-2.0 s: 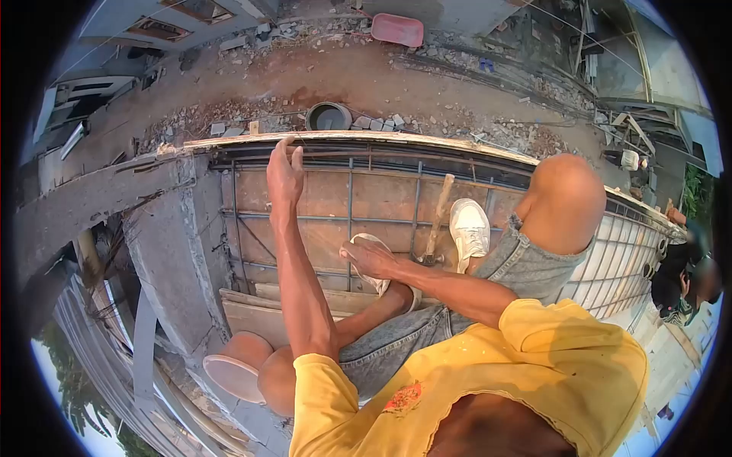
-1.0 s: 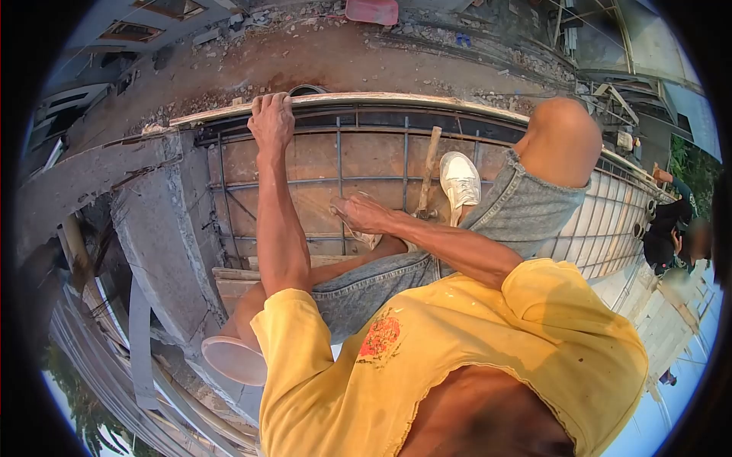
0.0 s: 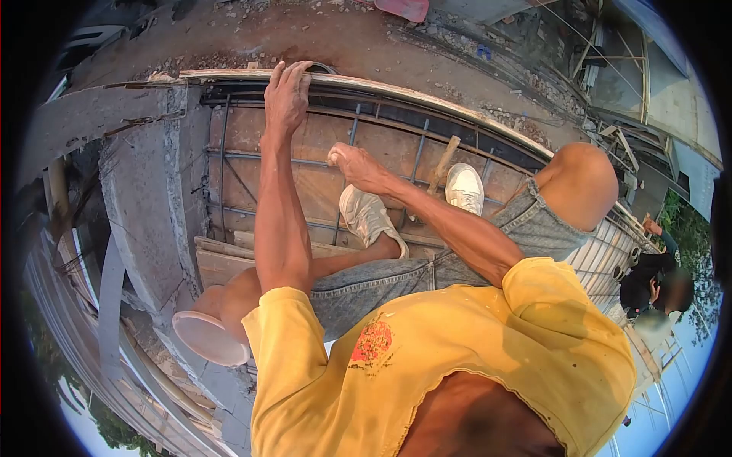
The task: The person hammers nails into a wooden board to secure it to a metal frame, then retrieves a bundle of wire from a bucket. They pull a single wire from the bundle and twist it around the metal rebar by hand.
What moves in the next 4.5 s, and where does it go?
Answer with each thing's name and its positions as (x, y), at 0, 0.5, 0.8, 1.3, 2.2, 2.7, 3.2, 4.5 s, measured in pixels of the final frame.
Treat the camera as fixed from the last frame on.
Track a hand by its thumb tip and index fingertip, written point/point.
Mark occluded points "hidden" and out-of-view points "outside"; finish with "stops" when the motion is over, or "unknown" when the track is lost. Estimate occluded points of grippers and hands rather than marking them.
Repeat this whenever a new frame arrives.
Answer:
left hand: (306, 75)/(308, 65) (347, 162)/(342, 153) (343, 161)/(343, 159) (342, 152)/(343, 152) (343, 153)/(345, 152) (346, 166)/(340, 147) (343, 158)/(341, 156) (355, 168)/(351, 153)
right hand: (338, 155)/(333, 161) (317, 125)/(315, 130) (315, 125)/(315, 123) (367, 141)/(355, 130) (365, 151)/(366, 144) (363, 180)/(371, 178) (326, 145)/(327, 149) (365, 171)/(367, 172)

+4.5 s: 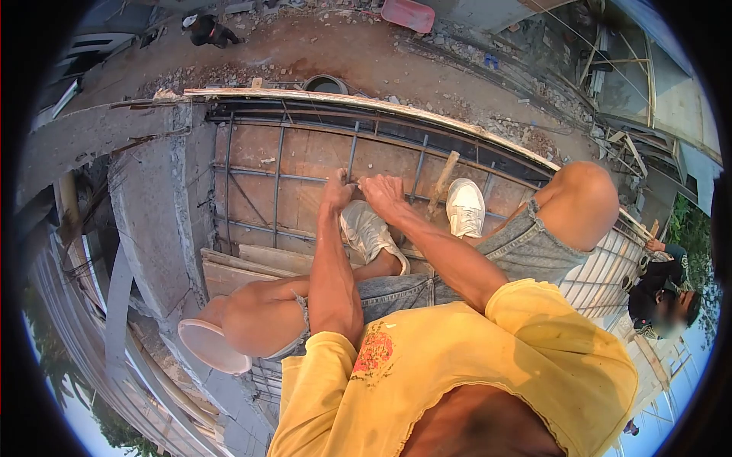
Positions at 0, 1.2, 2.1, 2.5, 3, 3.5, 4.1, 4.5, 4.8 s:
left hand: (356, 184)/(352, 170) (344, 175)/(347, 172) (346, 176)/(343, 169) (340, 170)/(335, 167) (343, 173)/(340, 175) (351, 162)/(344, 174) (353, 168)/(344, 169) (361, 180)/(347, 169) (350, 179)/(342, 169)
right hand: (365, 188)/(368, 189) (370, 177)/(361, 158) (334, 159)/(332, 150) (368, 189)/(367, 178) (376, 190)/(375, 180) (395, 180)/(392, 166) (394, 186)/(388, 173) (383, 192)/(378, 180) (498, 280)/(486, 253)

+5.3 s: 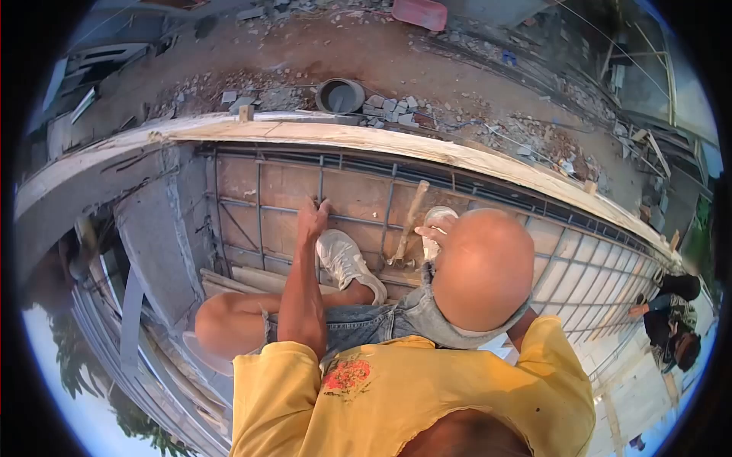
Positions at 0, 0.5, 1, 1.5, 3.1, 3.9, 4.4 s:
claw hammer with wooden handle: (409, 222) (416, 230) (384, 175) (376, 82) hidden (694, 225) (590, 137)
left hand: (329, 204)/(323, 201) (178, 364)/(161, 368) (231, 361)/(222, 354) (198, 362)/(196, 357) unknown
right hand: (435, 255)/(427, 227) (416, 245)/(406, 238) (373, 214)/(397, 187) (318, 107)/(339, 101) unknown

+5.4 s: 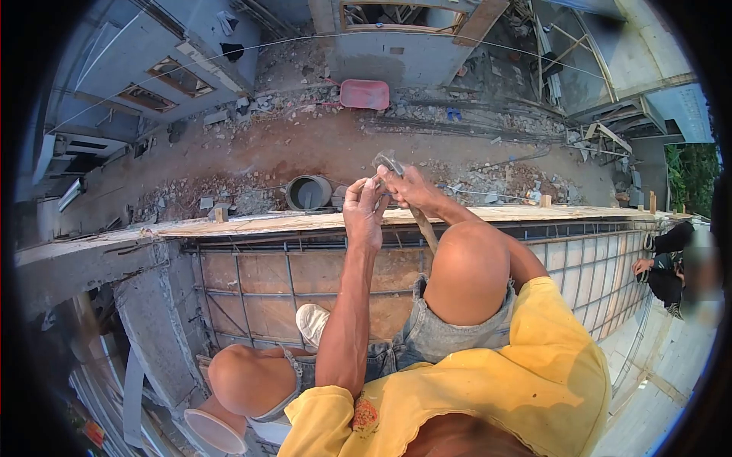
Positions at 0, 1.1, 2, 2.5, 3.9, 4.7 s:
claw hammer with wooden handle: (409, 200) (337, 140) (379, 166) (370, 157) (369, 196) (373, 196)
small metal nail: (376, 181) (311, 148) (323, 155) (328, 158) hidden hidden
left hand: (370, 182)/(368, 180) (307, 149)/(311, 146) (352, 259)/(333, 260) (341, 245)/(341, 257) (284, 230)/(272, 249) (283, 235)/(272, 250)
right hand: (379, 168)/(387, 185) (308, 134)/(322, 138) (356, 172)/(373, 175) (329, 146)/(345, 151) (355, 200)/(366, 199) (365, 203)/(375, 205)

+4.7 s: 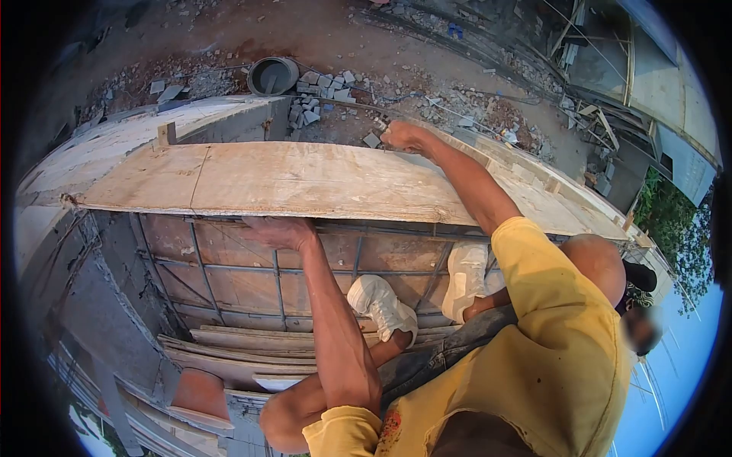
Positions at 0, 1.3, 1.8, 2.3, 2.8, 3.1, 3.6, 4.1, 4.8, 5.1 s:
claw hammer with wooden handle: (395, 135) (435, 124) (440, 143) (420, 149) (422, 128) (454, 130) (411, 127) (435, 129) (430, 137) (428, 149)
right hand: (380, 140)/(394, 147) (412, 115)/(420, 118) (429, 133)/(428, 121) (410, 141)/(408, 127) (412, 117)/(407, 108) (434, 112)/(431, 115) (395, 133)/(404, 129) (415, 124)/(415, 111) (423, 135)/(416, 112) (422, 148)/(413, 126)

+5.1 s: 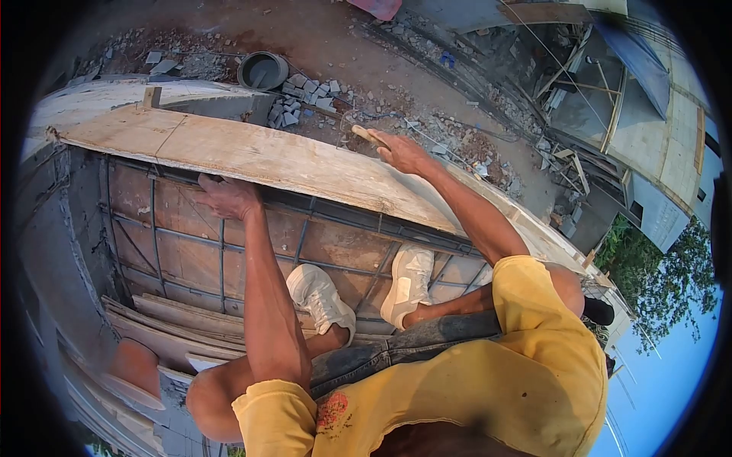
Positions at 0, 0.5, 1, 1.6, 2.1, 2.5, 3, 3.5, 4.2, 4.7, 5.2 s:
claw hammer with wooden handle: (387, 150) (390, 139) (394, 130) (429, 91) (422, 98) (425, 90) (408, 112) (407, 154) (399, 150) (383, 154) (393, 134)
left hand: (222, 163)/(206, 174) (221, 161)/(204, 173) (221, 162)/(205, 175) (220, 165)/(205, 175) (221, 162)/(205, 175) (221, 163)/(203, 174) (219, 158)/(207, 173) (215, 161)/(209, 172) (331, 199)/(305, 163) (297, 189)/(311, 169) (295, 187)/(308, 170)
right hand: (381, 148)/(376, 127) (385, 133)/(381, 110) (391, 131)/(391, 106) (416, 100)/(425, 82) (408, 110)/(416, 93) (404, 107)/(413, 86) (402, 119)/(411, 98) (402, 163)/(403, 143) (399, 152)/(397, 133) (385, 159)/(380, 139) (396, 141)/(392, 123)

